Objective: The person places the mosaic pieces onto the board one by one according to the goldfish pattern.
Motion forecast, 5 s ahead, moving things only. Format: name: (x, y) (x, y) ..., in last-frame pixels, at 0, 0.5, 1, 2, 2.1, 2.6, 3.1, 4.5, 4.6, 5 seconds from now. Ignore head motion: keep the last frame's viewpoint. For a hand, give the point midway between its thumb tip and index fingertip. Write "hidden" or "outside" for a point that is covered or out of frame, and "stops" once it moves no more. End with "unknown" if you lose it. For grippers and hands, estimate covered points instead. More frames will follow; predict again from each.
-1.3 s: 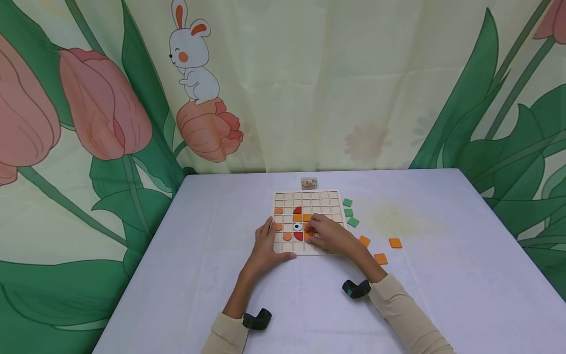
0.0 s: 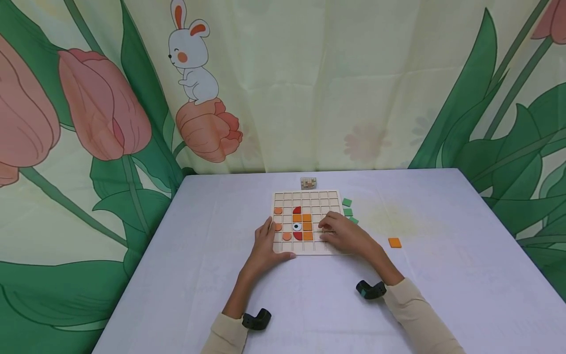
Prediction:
orange square tile: hidden hidden (363, 241) (364, 234) (363, 233) (343, 227) (325, 220) (316, 217) stops
right hand: (322, 234) (348, 236) (363, 241) (364, 237) (362, 235) (344, 229) (326, 222) (318, 218) (319, 217) (335, 217)

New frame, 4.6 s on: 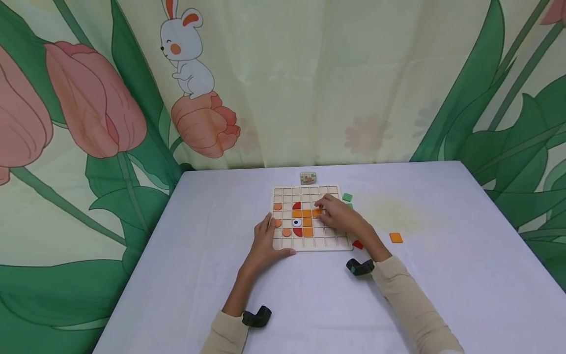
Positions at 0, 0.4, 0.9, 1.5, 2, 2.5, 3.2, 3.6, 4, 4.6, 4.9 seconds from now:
orange square tile: (396, 237) (396, 237) (396, 237) (396, 237) (395, 230) (387, 227) (357, 221) (337, 222) (322, 221) (318, 221) (317, 221)
right hand: (319, 212) (335, 212) (371, 224) (394, 234) (394, 231) (386, 230) (356, 225) (335, 226) (321, 226) (316, 224) (316, 224)

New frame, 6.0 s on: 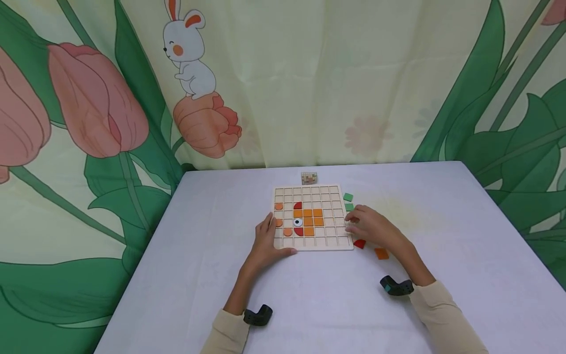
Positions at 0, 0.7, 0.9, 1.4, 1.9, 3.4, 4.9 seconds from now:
orange square tile: (382, 254) (384, 249) (385, 248) (379, 238) (372, 234) (321, 229) (320, 231)
right hand: (349, 227) (378, 251) (381, 251) (382, 243) (374, 238) (322, 232) (321, 234)

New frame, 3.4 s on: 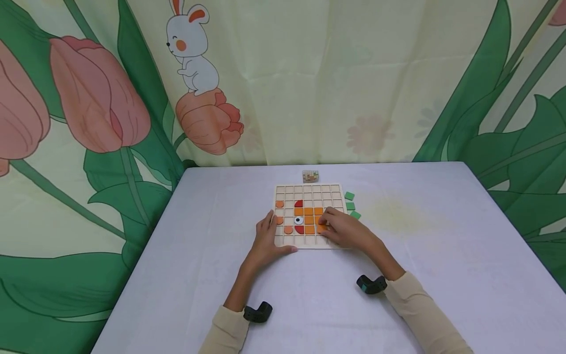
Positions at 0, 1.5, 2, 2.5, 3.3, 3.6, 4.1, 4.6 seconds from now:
green square tile: (350, 206) (350, 206) (350, 206) (350, 206) (350, 205) (350, 205) (348, 202) (336, 197)
right hand: (323, 231) (322, 233) (327, 225) (347, 209) (352, 205) (352, 205) (351, 202) (338, 198)

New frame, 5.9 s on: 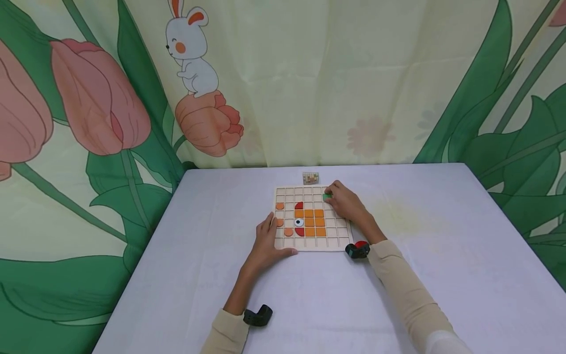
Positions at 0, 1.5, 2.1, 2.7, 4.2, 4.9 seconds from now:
green square tile: hidden (349, 197) (350, 198) (349, 198) (329, 204) (328, 205)
right hand: (329, 197) (348, 196) (353, 198) (350, 199) (330, 206) (330, 205)

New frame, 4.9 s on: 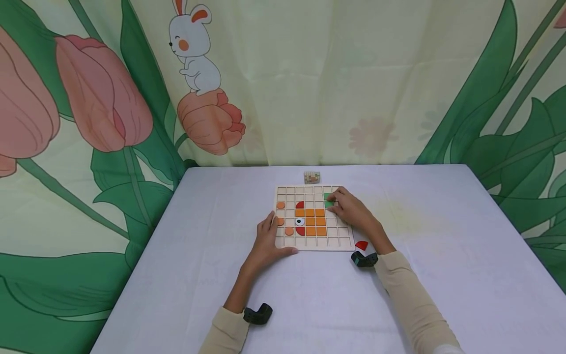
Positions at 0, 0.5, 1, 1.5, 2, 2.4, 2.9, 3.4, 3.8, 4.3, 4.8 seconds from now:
green square tile: (355, 218) (355, 218) (355, 218) (354, 214) (355, 213) (353, 208) (343, 205) stops
right hand: (331, 205) (335, 202) (353, 207) (359, 217) (358, 214) (356, 210) (344, 207) stops

